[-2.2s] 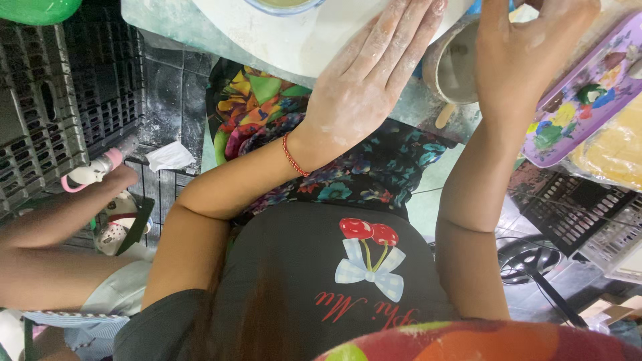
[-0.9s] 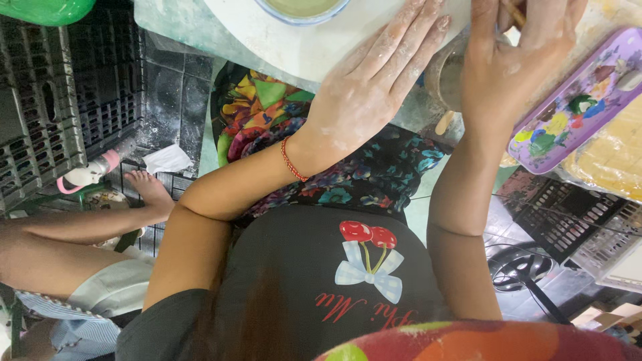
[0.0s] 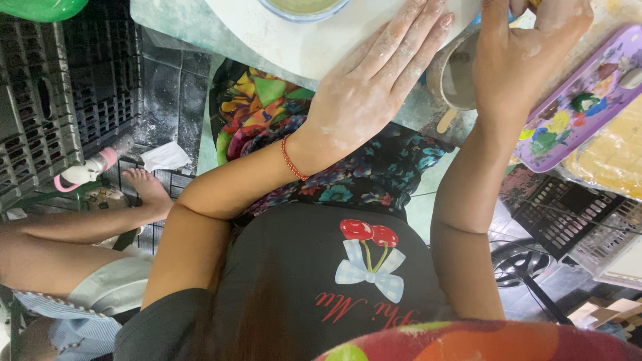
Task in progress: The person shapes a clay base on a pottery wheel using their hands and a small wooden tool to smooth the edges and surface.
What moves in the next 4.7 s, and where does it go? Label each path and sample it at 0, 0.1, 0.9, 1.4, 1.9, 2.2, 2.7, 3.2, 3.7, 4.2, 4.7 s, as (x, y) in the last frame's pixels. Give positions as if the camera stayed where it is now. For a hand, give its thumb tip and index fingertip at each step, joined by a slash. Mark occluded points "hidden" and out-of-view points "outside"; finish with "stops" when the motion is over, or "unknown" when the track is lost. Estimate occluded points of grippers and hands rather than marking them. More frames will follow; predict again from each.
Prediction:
thin yellow-handled clay tool: (535, 4) (535, 4) (530, 6) (527, 6) (527, 2) (514, 12) (507, 12) (507, 12) (512, 15) (527, 7) (561, 1)
right hand: outside/(513, 7) outside/(513, 6) outside outside/(509, 9) outside/(510, 12) outside/(503, 11) (483, 2)/(495, 8) outside/(495, 7) outside/(500, 9) outside/(516, 6) outside/(540, 3)

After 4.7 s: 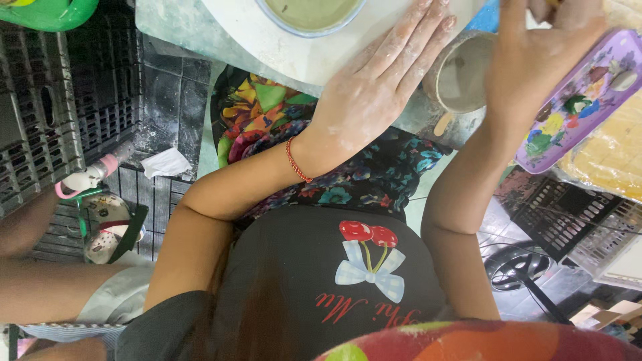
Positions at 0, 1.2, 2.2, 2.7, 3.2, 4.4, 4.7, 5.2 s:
thin yellow-handled clay tool: (552, 4) hidden outside outside outside (539, 11) outside (532, 25)
round white pottery wheel: (331, 36) (331, 36) (331, 36) (331, 36) (331, 36) (340, 16) (344, 19) (335, 17)
left hand: (403, 67)/(439, 16) (426, 68)/(440, 49) (429, 73)/(445, 48) (431, 74)/(453, 42) (428, 74)/(450, 42) (426, 93)/(426, 59) (411, 100)/(417, 58) (342, 75)/(330, 56)
right hand: outside/(531, 6) outside outside outside outside (537, 14)/(550, 13) outside (541, 49)/(568, 49)

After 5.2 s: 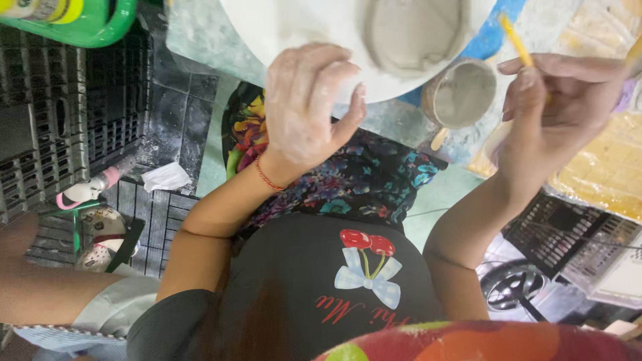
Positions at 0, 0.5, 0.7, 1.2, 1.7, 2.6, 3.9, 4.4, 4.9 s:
thin yellow-handled clay tool: (520, 48) (414, 115) (404, 124) (392, 119) (391, 111) (404, 102) (398, 104) (399, 95) (401, 99)
round white pottery wheel: (356, 35) (358, 54) (357, 55) (357, 59) (359, 58) (351, 60) (340, 59) stops
gray clay base with coil rim: (413, 30) (378, 54) (380, 55) (381, 59) stops
left hand: (356, 87)/(348, 68) (317, 70)/(314, 36) (322, 69)/(324, 31) (328, 76)/(347, 61) (330, 74)/(349, 56) (378, 84)/(378, 64) (381, 82)/(369, 53) stops
right hand: (528, 68)/(551, 68) (426, 124)/(437, 128) (410, 133)/(423, 135) (401, 128)/(408, 125) (406, 126)/(409, 122) (408, 133)/(416, 120) (402, 139)/(412, 122) (401, 134)/(414, 118) (405, 133)/(417, 118)

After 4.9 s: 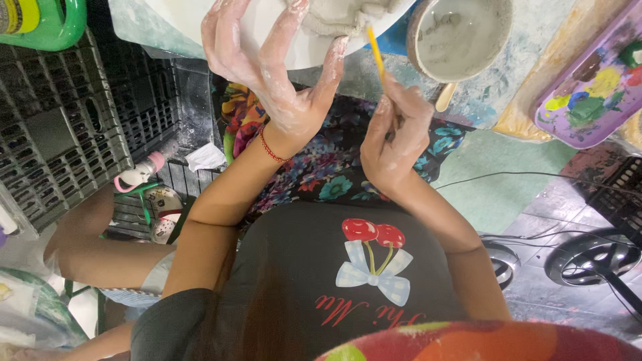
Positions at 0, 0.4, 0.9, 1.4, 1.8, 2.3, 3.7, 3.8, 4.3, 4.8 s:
thin yellow-handled clay tool: (378, 58) (373, 56) (382, 58) (371, 55) (377, 57) (367, 61) outside outside outside outside
round white pottery wheel: (289, 22) (287, 21) (286, 21) (287, 19) (290, 19) (285, 18) outside outside outside outside
gray clay base with coil rim: (344, 14) (344, 14) (344, 14) (344, 14) (344, 14) (344, 14) outside outside outside outside
left hand: (340, 42)/(294, 12) (344, 38)/(296, 12) (341, 36)/(295, 10) (341, 37)/(298, 10) (340, 41)/(301, 10) (338, 38)/(295, 12) outside outside outside outside
right hand: (390, 100)/(399, 81) (384, 104)/(393, 85) (387, 104)/(401, 79) (381, 104)/(393, 81) (385, 105)/(398, 82) (376, 110)/(389, 90) outside outside outside outside

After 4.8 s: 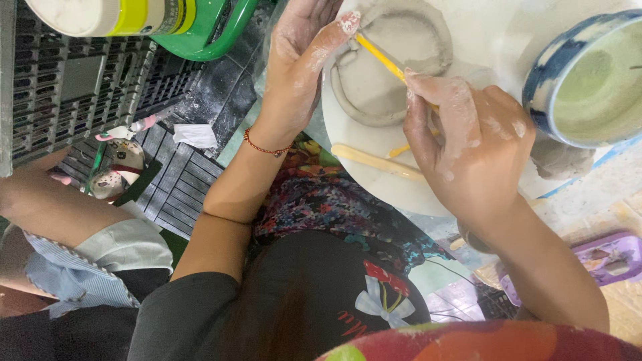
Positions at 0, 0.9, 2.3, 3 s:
thin yellow-handled clay tool: (386, 62) (386, 53) (391, 52) (383, 22)
round white pottery wheel: (476, 85) (475, 80) (474, 79) (445, 100)
left hand: (352, 27)/outside (346, 21)/outside (345, 21)/(350, 10) (343, 28)/(347, 21)
right hand: (414, 94)/(417, 83) (417, 88)/(422, 78) (426, 84)/(423, 75) (464, 48)/(473, 32)

